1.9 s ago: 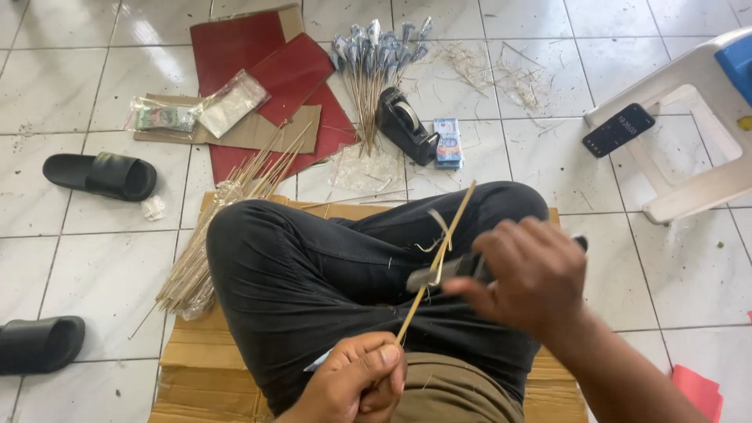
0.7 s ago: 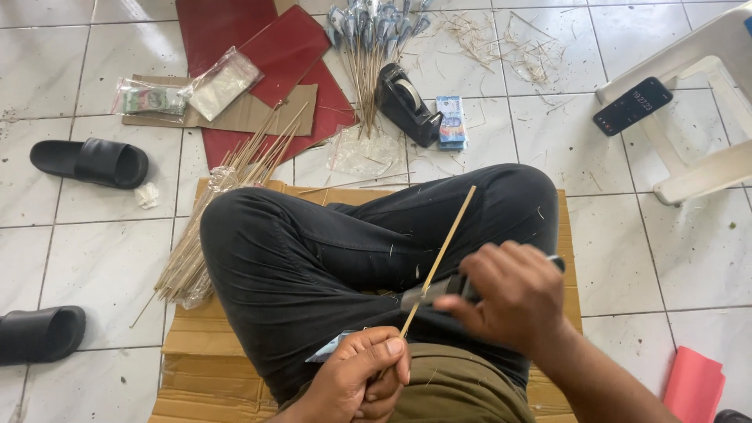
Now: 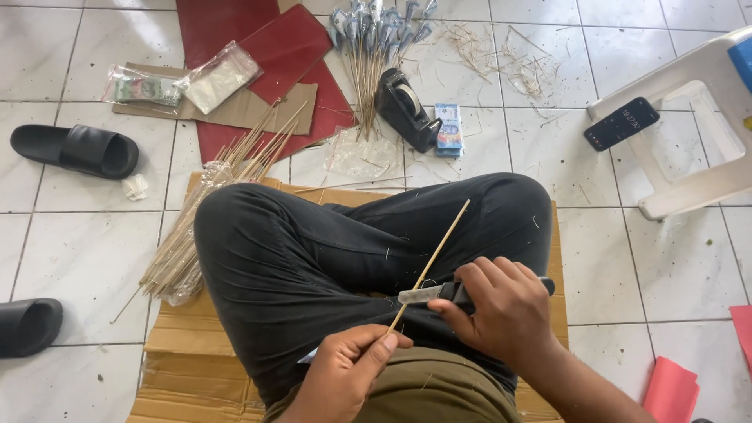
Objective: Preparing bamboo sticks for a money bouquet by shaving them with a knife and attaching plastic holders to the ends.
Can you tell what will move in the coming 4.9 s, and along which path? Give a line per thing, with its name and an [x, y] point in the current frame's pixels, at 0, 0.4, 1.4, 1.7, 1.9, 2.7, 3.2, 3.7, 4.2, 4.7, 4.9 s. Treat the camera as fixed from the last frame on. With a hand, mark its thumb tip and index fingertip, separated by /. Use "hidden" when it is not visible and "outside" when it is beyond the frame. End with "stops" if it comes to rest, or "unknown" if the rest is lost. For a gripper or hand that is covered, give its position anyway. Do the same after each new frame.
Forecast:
thin bamboo stick: [423, 276] [427, 285] [439, 294] [446, 299] [437, 281] [444, 288] [442, 281] [452, 298] [296, 247] [234, 228] [244, 221]
black-handled knife: [472, 291] [480, 277] [493, 287] [497, 291] [540, 242] [498, 301] [513, 287] [602, 217] [545, 284] [565, 275] hidden
left hand: [396, 338]/[413, 348] [397, 351]/[410, 371] [398, 365]/[412, 392] [404, 368]/[417, 397] [395, 352]/[410, 380] [403, 351]/[416, 364] [407, 350]/[420, 362] [413, 359]/[426, 377] [294, 290]/[319, 300] [243, 267]/[264, 272] [250, 259]/[272, 263]
right hand: [432, 304]/[465, 287] [443, 292]/[475, 277] [461, 303]/[490, 287] [460, 311]/[490, 287] [504, 247]/[540, 235] [450, 321]/[493, 299] [456, 304]/[504, 295] [570, 206]/[601, 218] [519, 300]/[500, 283] [550, 266]/[565, 267] [534, 291]/[539, 284]

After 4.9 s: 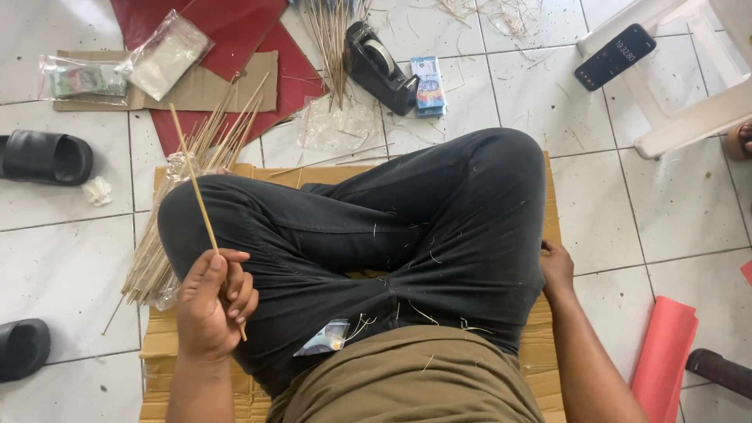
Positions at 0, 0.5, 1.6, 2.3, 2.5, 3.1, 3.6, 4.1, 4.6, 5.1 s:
thin bamboo stick: [206, 220] [191, 221] [178, 230] [176, 231] [176, 232] [177, 237] [168, 239] [241, 224] [285, 260] [389, 255]
left hand: [220, 259]/[244, 260] [209, 264]/[236, 262] [198, 269]/[223, 272] [196, 269]/[222, 266] [195, 271]/[223, 267] [193, 273]/[220, 269] [190, 276]/[215, 279] [254, 264]/[277, 268] [285, 311]/[313, 318] [356, 336]/[390, 339]
right hand: [528, 249]/[533, 241] [385, 346]/[353, 338] [521, 241]/[511, 239] [394, 233]/[405, 240] [374, 154]/[368, 94] [373, 245]/[386, 241] [553, 118]/[581, 72] [516, 273]/[529, 234] [536, 301]/[477, 280] [544, 238]/[555, 228]

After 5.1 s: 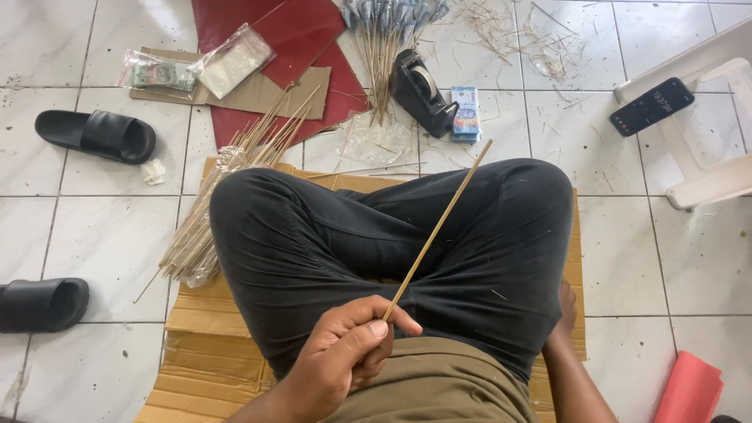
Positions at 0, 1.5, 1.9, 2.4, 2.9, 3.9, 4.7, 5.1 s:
thin bamboo stick: [423, 253] [443, 330] [477, 265] [477, 277] [475, 284] hidden [455, 272] [459, 284]
black-handled knife: hidden [640, 239] [556, 284] [529, 279] [534, 282] [590, 203] [519, 290] [556, 257]
left hand: [384, 323]/[415, 332] [401, 361]/[407, 392] [421, 347]/[435, 370] [423, 363]/[431, 395] [415, 364]/[415, 399] unknown
right hand: [566, 271]/[578, 262] [575, 259]/[581, 248] [522, 302]/[526, 267] [498, 303]/[525, 268] [505, 304]/[524, 271] [552, 233]/[573, 216] [471, 298]/[522, 290] [504, 279]/[537, 267]

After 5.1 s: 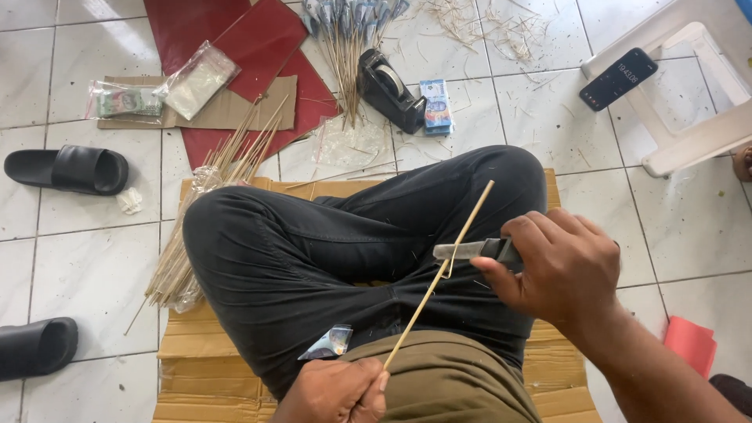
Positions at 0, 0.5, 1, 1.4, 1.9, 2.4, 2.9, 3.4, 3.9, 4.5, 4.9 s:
thin bamboo stick: [432, 286] [446, 303] [436, 287] [428, 292] [419, 296] [346, 265] [278, 234] [275, 232] [291, 234] [277, 232] [286, 245]
black-handled knife: [515, 250] [645, 145] [477, 295] [492, 280] [538, 197] [553, 268] hidden hidden hidden hidden hidden
left hand: [372, 381]/[370, 396] [378, 386]/[378, 411] [381, 377]/[389, 393] [372, 382]/[378, 410] [363, 381]/[366, 407] [321, 325]/[339, 347] [272, 270]/[292, 282] [272, 273]/[290, 281] [280, 278]/[297, 291] [268, 276]/[287, 286] [276, 283]/[292, 297]
right hand: [466, 278]/[501, 262] [602, 157]/[633, 157] [440, 318]/[471, 287] [456, 301]/[486, 273] [515, 206]/[535, 202] [541, 251]/[552, 253] [547, 230]/[563, 216] [501, 221]/[516, 178] [427, 236]/[424, 229] [407, 229]/[400, 226] [361, 195]/[357, 158]

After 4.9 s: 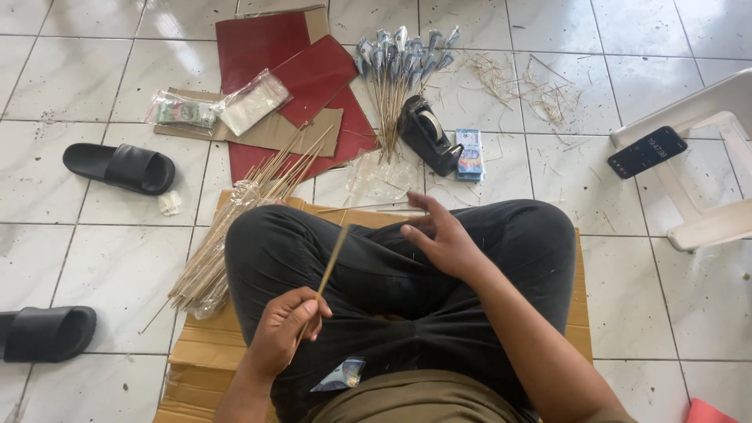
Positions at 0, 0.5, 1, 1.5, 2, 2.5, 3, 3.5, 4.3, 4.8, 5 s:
thin bamboo stick: [329, 268] [443, 319] [551, 295] [551, 307] [548, 310] [523, 298] [445, 223] [392, 140] [360, 116] [346, 115] [344, 113]
folded blue banknote in plastic holder: [341, 376] [341, 376] [341, 376] [350, 365] [392, 348] [408, 344] [414, 233] [400, 136] [376, 115] [366, 109] [364, 107]
left hand: [314, 303]/[327, 319] [384, 354]/[385, 377] [344, 353]/[345, 330] [349, 382]/[349, 362] [388, 371]/[398, 334] [399, 362]/[418, 320] [415, 241]/[439, 207] [422, 127]/[427, 126] [391, 103]/[402, 99] [383, 97]/[390, 95] [380, 94]/[387, 91]
right hand: [407, 231]/[406, 195] [523, 271]/[535, 258] [689, 265]/[701, 267] [697, 272]/[704, 274] [695, 273]/[687, 277] [612, 263]/[630, 254] [493, 201]/[512, 192] [452, 121]/[460, 111] [462, 140]/[468, 152] [464, 162]/[472, 167] [465, 162]/[474, 166]

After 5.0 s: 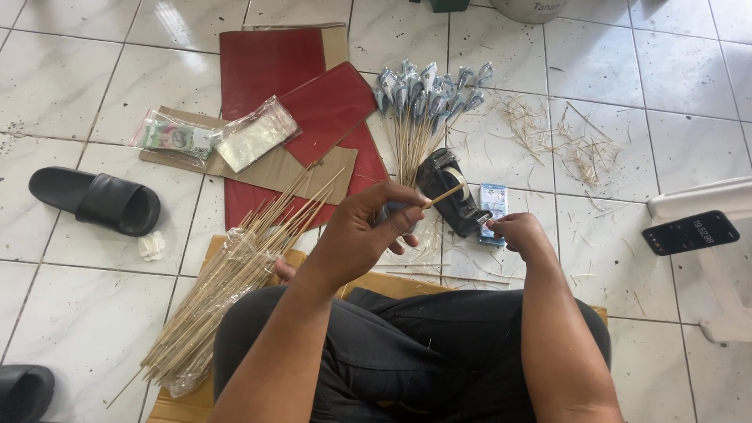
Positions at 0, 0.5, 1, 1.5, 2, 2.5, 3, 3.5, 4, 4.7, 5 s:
folded blue banknote in plastic holder: [394, 213] [404, 225] [416, 233] [415, 236] [415, 237] [418, 236] [418, 235] [413, 229] [416, 229] [422, 228] [421, 226]
small strip of clear tape: [485, 221] [487, 211] [450, 239] [446, 243] [444, 243] [446, 243] hidden hidden hidden hidden hidden
left hand: [419, 212]/[428, 207] [426, 224]/[437, 223] [431, 235]/[438, 240] [431, 241]/[432, 247] [428, 241]/[428, 246] [449, 245]/[425, 250] [442, 237]/[426, 247] [438, 229]/[422, 237] [441, 229]/[429, 239] [451, 233]/[434, 239] [448, 233]/[438, 239]
right hand: [488, 224]/[496, 226] [502, 207]/[500, 206] [464, 238]/[459, 237] [456, 238]/[458, 242] [454, 240]/[457, 244] [454, 241]/[456, 243] [463, 240]/[460, 224] [483, 222]/[485, 202] [457, 228]/[474, 205] [464, 231]/[493, 207] [470, 227]/[498, 203]

